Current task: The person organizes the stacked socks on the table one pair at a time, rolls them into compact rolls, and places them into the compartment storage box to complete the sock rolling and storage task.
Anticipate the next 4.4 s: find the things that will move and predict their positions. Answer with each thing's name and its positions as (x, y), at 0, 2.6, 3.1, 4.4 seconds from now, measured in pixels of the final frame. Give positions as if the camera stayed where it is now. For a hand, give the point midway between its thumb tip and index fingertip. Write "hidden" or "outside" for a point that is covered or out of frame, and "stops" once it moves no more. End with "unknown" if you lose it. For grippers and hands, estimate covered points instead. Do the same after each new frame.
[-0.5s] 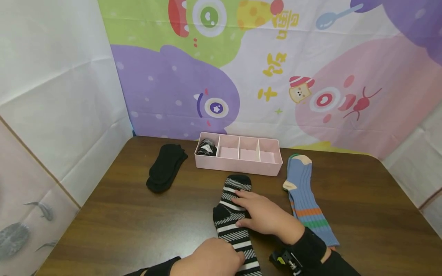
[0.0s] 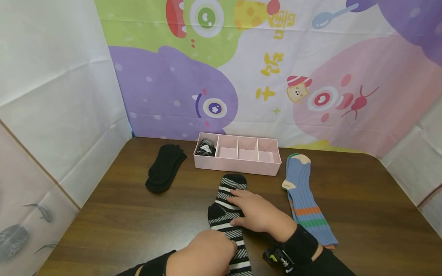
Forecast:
left hand: (227, 257) (235, 264) (235, 263) (233, 269)
right hand: (226, 207) (241, 269) (241, 266) (239, 266)

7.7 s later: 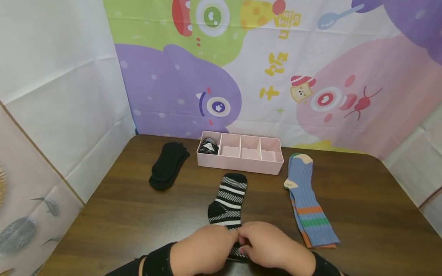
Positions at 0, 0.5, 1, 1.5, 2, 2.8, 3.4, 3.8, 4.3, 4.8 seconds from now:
left hand: (227, 244) (223, 240) (224, 242) (228, 230) (226, 227) (226, 236) (227, 229) (225, 228) (225, 225) (227, 228)
right hand: (237, 244) (236, 251) (234, 245) (233, 231) (232, 235) (236, 230) (235, 228) (232, 239) (230, 237) (230, 229)

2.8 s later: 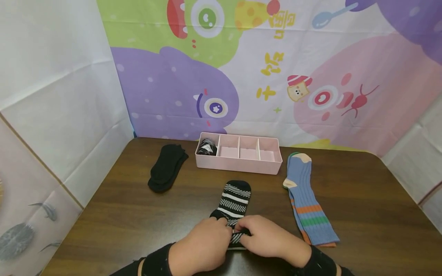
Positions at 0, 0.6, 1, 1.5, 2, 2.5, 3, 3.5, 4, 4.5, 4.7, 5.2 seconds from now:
black and white striped pair of socks: (233, 215) (232, 212) (233, 218) (234, 218) (234, 216) (234, 214) (234, 213) (232, 214) (232, 213) (230, 214) (231, 216) (234, 224)
left hand: (225, 236) (226, 229) (224, 229) (224, 226) (226, 229) (224, 223) (225, 219) (225, 219) (226, 222) (224, 218) (225, 219) (228, 224)
right hand: (235, 230) (234, 229) (231, 240) (229, 238) (229, 230) (231, 229) (233, 227) (233, 224) (232, 220) (231, 219) (232, 227) (234, 233)

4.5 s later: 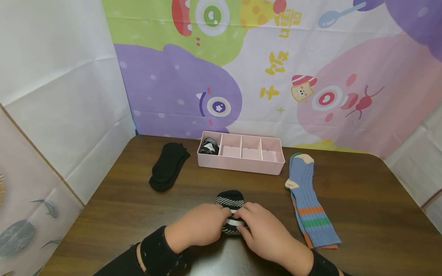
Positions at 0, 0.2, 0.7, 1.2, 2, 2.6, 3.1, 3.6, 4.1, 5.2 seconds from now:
black and white striped pair of socks: (232, 214) (232, 216) (236, 225) (240, 229) (237, 228) (237, 225) (236, 229) stops
left hand: (225, 218) (227, 219) (230, 224) (233, 232) (233, 229) (226, 223) (236, 226) (236, 226) (232, 214) (233, 214)
right hand: (233, 220) (234, 227) (236, 233) (235, 230) (236, 230) (237, 224) (237, 230) (236, 230) (236, 225) (235, 220)

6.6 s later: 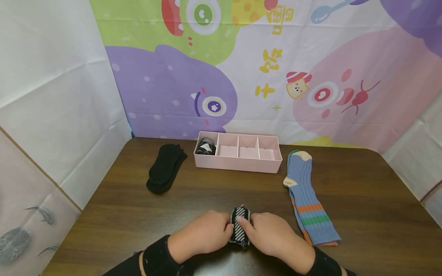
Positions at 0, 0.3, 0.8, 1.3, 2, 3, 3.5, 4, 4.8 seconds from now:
black and white striped pair of socks: (240, 227) (245, 226) (246, 229) (242, 233) (242, 233) (242, 232) (239, 232) (240, 206) (239, 133)
left hand: (229, 226) (232, 233) (233, 234) (227, 229) (202, 141) stops
right hand: (239, 222) (240, 218) (241, 222) (235, 221) (235, 219) (235, 218) (231, 222) (233, 198) (235, 134)

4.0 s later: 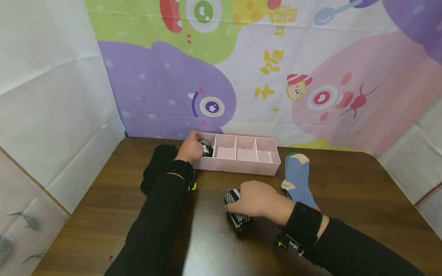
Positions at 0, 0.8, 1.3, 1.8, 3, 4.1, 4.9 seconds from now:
black and white striped pair of socks: (238, 210) (238, 134) (221, 146) (217, 150) (225, 151) stops
pair of black ankle socks: (158, 165) (158, 165) (158, 165) (158, 165) (158, 165) (166, 175) (181, 182)
left hand: (198, 139) (198, 139) (198, 140) (198, 139) (198, 139) (164, 161) (176, 174)
right hand: (232, 202) (233, 136) (218, 145) (215, 148) (218, 181) (222, 203) (221, 213)

